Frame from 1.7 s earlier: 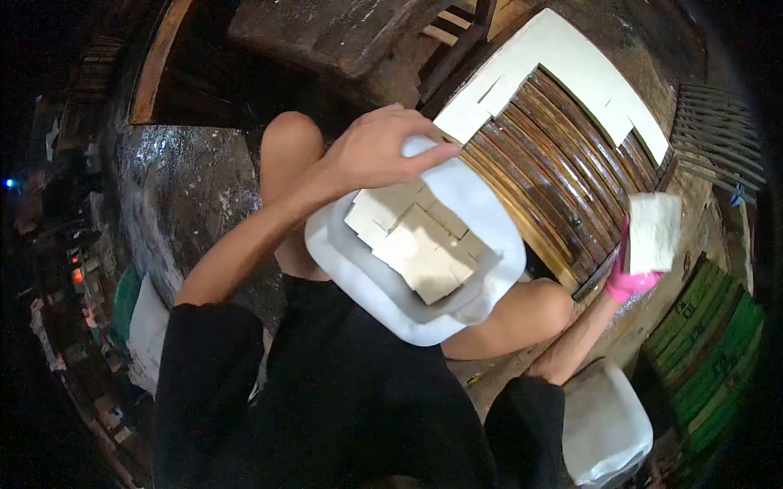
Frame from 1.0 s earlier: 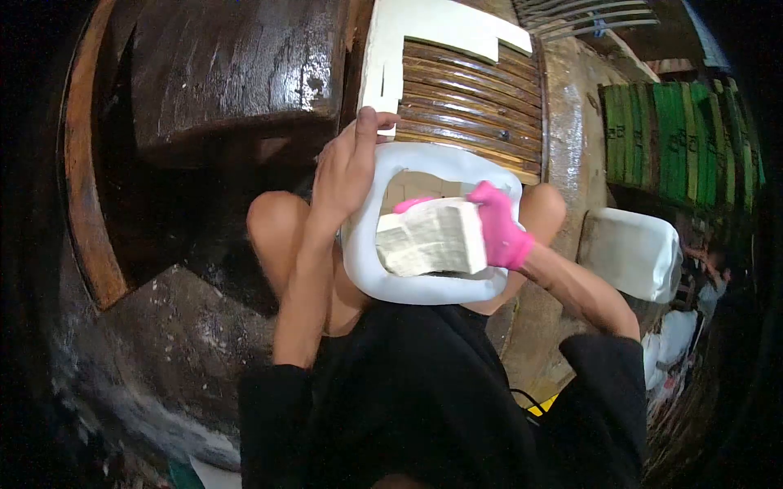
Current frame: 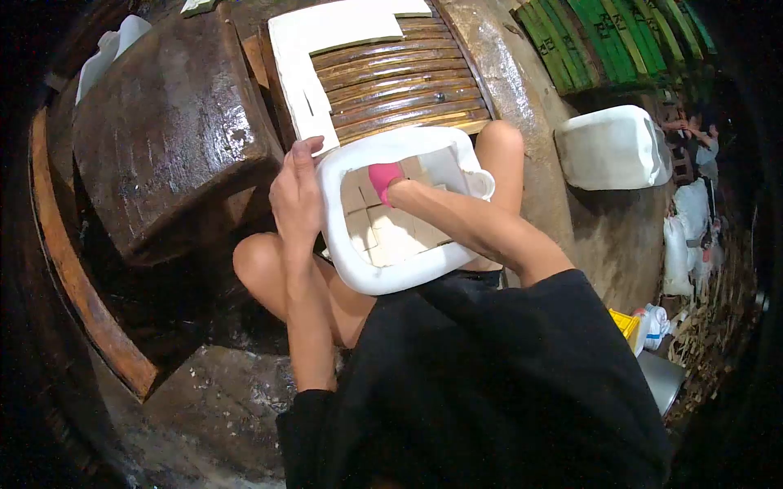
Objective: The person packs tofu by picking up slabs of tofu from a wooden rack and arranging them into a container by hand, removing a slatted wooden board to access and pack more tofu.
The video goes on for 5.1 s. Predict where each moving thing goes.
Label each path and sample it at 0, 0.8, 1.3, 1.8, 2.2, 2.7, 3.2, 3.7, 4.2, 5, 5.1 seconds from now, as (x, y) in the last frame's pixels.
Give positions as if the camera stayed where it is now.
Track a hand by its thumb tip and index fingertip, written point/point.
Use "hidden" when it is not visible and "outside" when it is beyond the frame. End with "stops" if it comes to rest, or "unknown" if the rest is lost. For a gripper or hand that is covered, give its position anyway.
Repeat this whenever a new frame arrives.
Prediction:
white tofu slab: (377, 27) (377, 27) (377, 27) (373, 26) (380, 25) (481, 107) (397, 227) (418, 185) (416, 185) hidden hidden
left hand: (298, 143)/(317, 144) (370, 66)/(369, 76) (398, 109)/(376, 114) (388, 91)/(370, 96) (375, 94)/(370, 100) (393, 93)/(369, 95) (400, 94)/(382, 91) (422, 102)/(395, 96) (427, 101)/(402, 96) (426, 108)/(399, 104) (425, 108)/(398, 104)
right hand: (339, 189)/(329, 207) (340, 202)/(338, 192) (459, 17)/(447, 19) (391, 16)/(379, 22) (406, 15)/(380, 18) (529, 77)/(463, 66) (391, 197)/(383, 207) (418, 143)/(412, 144) (410, 144)/(408, 146) (412, 167)/(419, 164) (414, 166)/(419, 166)

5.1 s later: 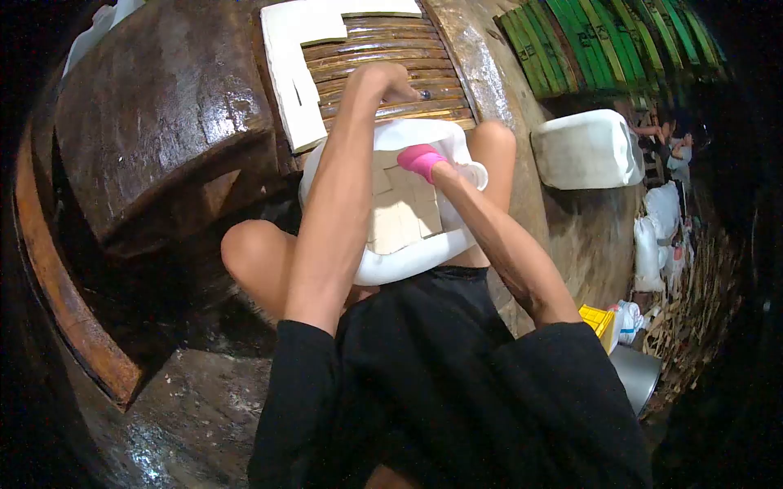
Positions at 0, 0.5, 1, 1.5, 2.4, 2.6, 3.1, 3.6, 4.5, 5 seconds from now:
white tofu slab: (321, 27) (321, 27) (321, 27) (315, 30) (458, 129) (406, 213) hidden hidden hidden hidden
left hand: (421, 101)/(392, 96) (409, 101)/(385, 96) (380, 88)/(366, 92) (381, 83)/(364, 84) (383, 80)/(360, 82) (381, 87)/(370, 82) (398, 84)/(382, 85) (391, 89)/(374, 87) (387, 90)/(361, 91) (382, 86)/(359, 85)
right hand: (401, 160)/(405, 161) (399, 180)/(404, 178) (371, 25)/(374, 25) (331, 13)/(311, 21) (469, 75)/(442, 98) (379, 182)/(367, 195) (339, 191)/(334, 192) (332, 207)/(339, 207) (460, 50)/(439, 52) (405, 2)/outside

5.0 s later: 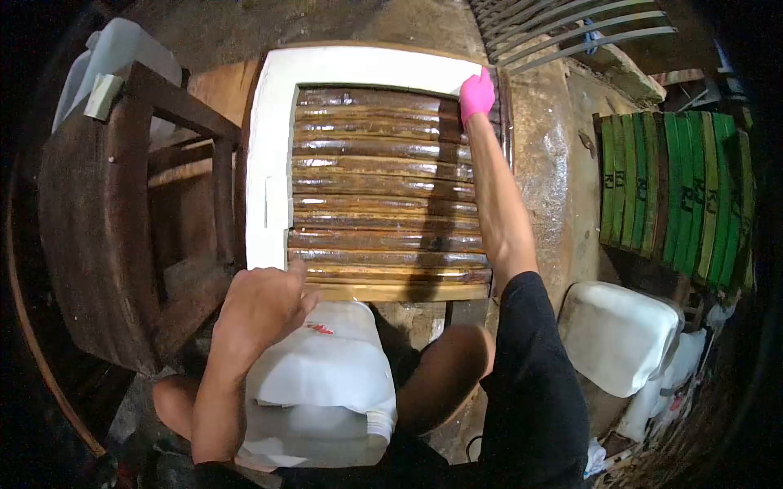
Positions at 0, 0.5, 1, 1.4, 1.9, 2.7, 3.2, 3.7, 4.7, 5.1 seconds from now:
white tofu slab: (448, 75) (445, 85) (456, 308) (290, 455) (324, 385) (292, 358) (290, 343) hidden hidden hidden
left hand: (316, 296)/(290, 281) (308, 296)/(293, 285) (304, 288)/(292, 282) (316, 280)/(309, 268) (329, 279)/(318, 263) (321, 289)/(303, 269) (326, 289)/(300, 275) (320, 297)/(298, 282) (301, 284)/(282, 271) (302, 282)/(283, 269)
right hand: (476, 73)/(479, 66) (473, 71)/(442, 66) (526, 269)/(460, 238) (284, 438)/(276, 433) (297, 349)/(303, 340) (310, 365)/(312, 359) (308, 347)/(313, 337) (281, 464)/(281, 424) (423, 65)/(439, 60) (410, 44)/(380, 51)

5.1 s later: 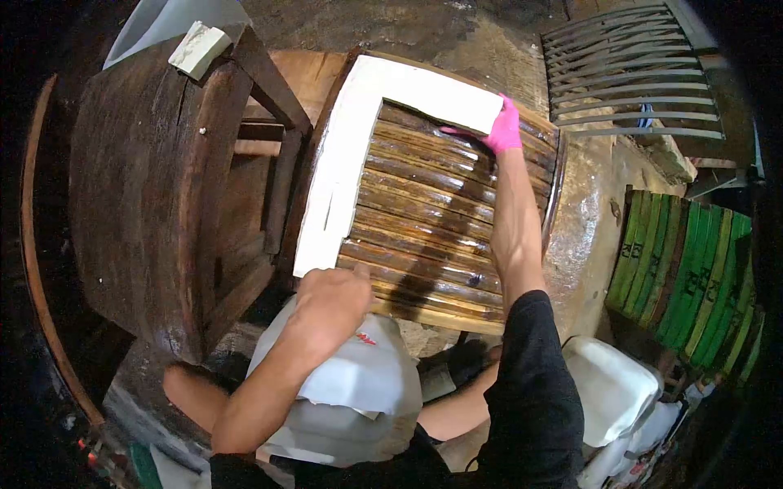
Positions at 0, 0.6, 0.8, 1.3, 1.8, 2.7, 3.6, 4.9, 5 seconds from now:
white tofu slab: (471, 108) (495, 359) (424, 451) (371, 385) (371, 386) hidden hidden hidden hidden
white tofu slab: (411, 84) (411, 84) (411, 84) (411, 84) (414, 87) (419, 91) (458, 248) (322, 370) (325, 367)
left hand: (369, 299)/(352, 282) (368, 307)/(354, 295) (377, 309)/(366, 292) (374, 322)/(371, 309) (383, 324)/(383, 308) (370, 303)/(356, 285) (370, 299)/(354, 287) (384, 308)/(358, 288) (384, 310)/(356, 291)
right hand: (499, 95)/(469, 91) (555, 354)/(510, 304) (473, 442)/(430, 405) (354, 359)/(362, 352) (370, 369)/(377, 367) (450, 102)/(465, 100) (509, 227)/(470, 199) (334, 316)/(327, 308) (333, 321)/(330, 315)

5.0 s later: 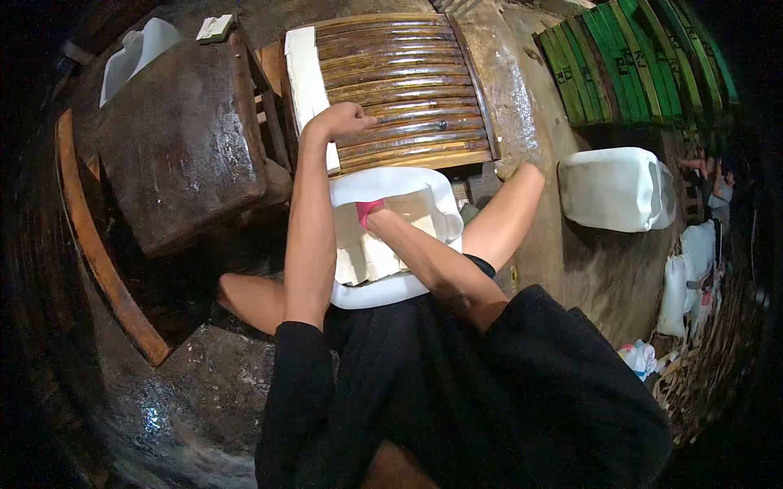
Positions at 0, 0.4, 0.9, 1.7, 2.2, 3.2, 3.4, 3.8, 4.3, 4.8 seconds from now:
white tofu slab: (301, 49) (301, 49) (301, 49) (324, 39) (447, 117) (482, 117) (540, 120) (447, 258) (362, 247) (371, 227)
left hand: (378, 122)/(356, 128) (382, 119)/(361, 127) (374, 131)/(358, 137) (360, 123)/(347, 128) (377, 137)/(356, 127) (442, 139)/(442, 96) (478, 141)/(473, 80) (360, 163)/(350, 152) (353, 168)/(341, 167) (348, 172)/(340, 170)
right hand: (354, 188)/(351, 196) (355, 202)/(357, 205) (378, 219)/(363, 230) (319, 56)/(321, 40) (462, 113)/(469, 108) (473, 106)/(446, 102) (524, 114)/(481, 97) (468, 191)/(404, 201) (413, 175)/(379, 187) (431, 174)/(415, 186)

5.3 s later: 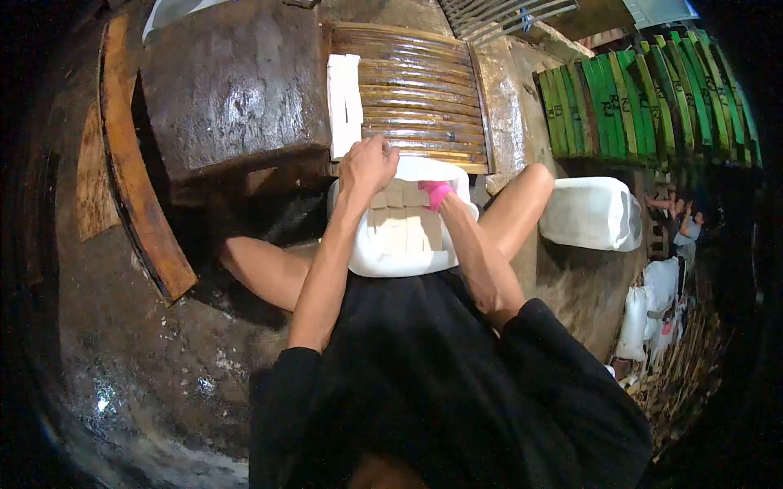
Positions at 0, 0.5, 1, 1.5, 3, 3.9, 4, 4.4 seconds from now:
white tofu slab: (344, 82) (344, 82) (344, 82) (394, 85) (480, 118) (376, 233) stops
left hand: (395, 151)/(383, 151) (390, 145)/(379, 148) (381, 138)/(375, 139) (386, 135)/(382, 136) (478, 137)/(482, 94) (354, 199)/(345, 191) (352, 199)/(345, 192) (348, 200)/(348, 194)
right hand: (435, 167)/(428, 175) (413, 201)/(408, 196) (344, 72)/(354, 41) (389, 90)/(389, 75) (498, 109)/(473, 102) (345, 216)/(345, 233) (345, 215)/(344, 229) (356, 211)/(355, 214)

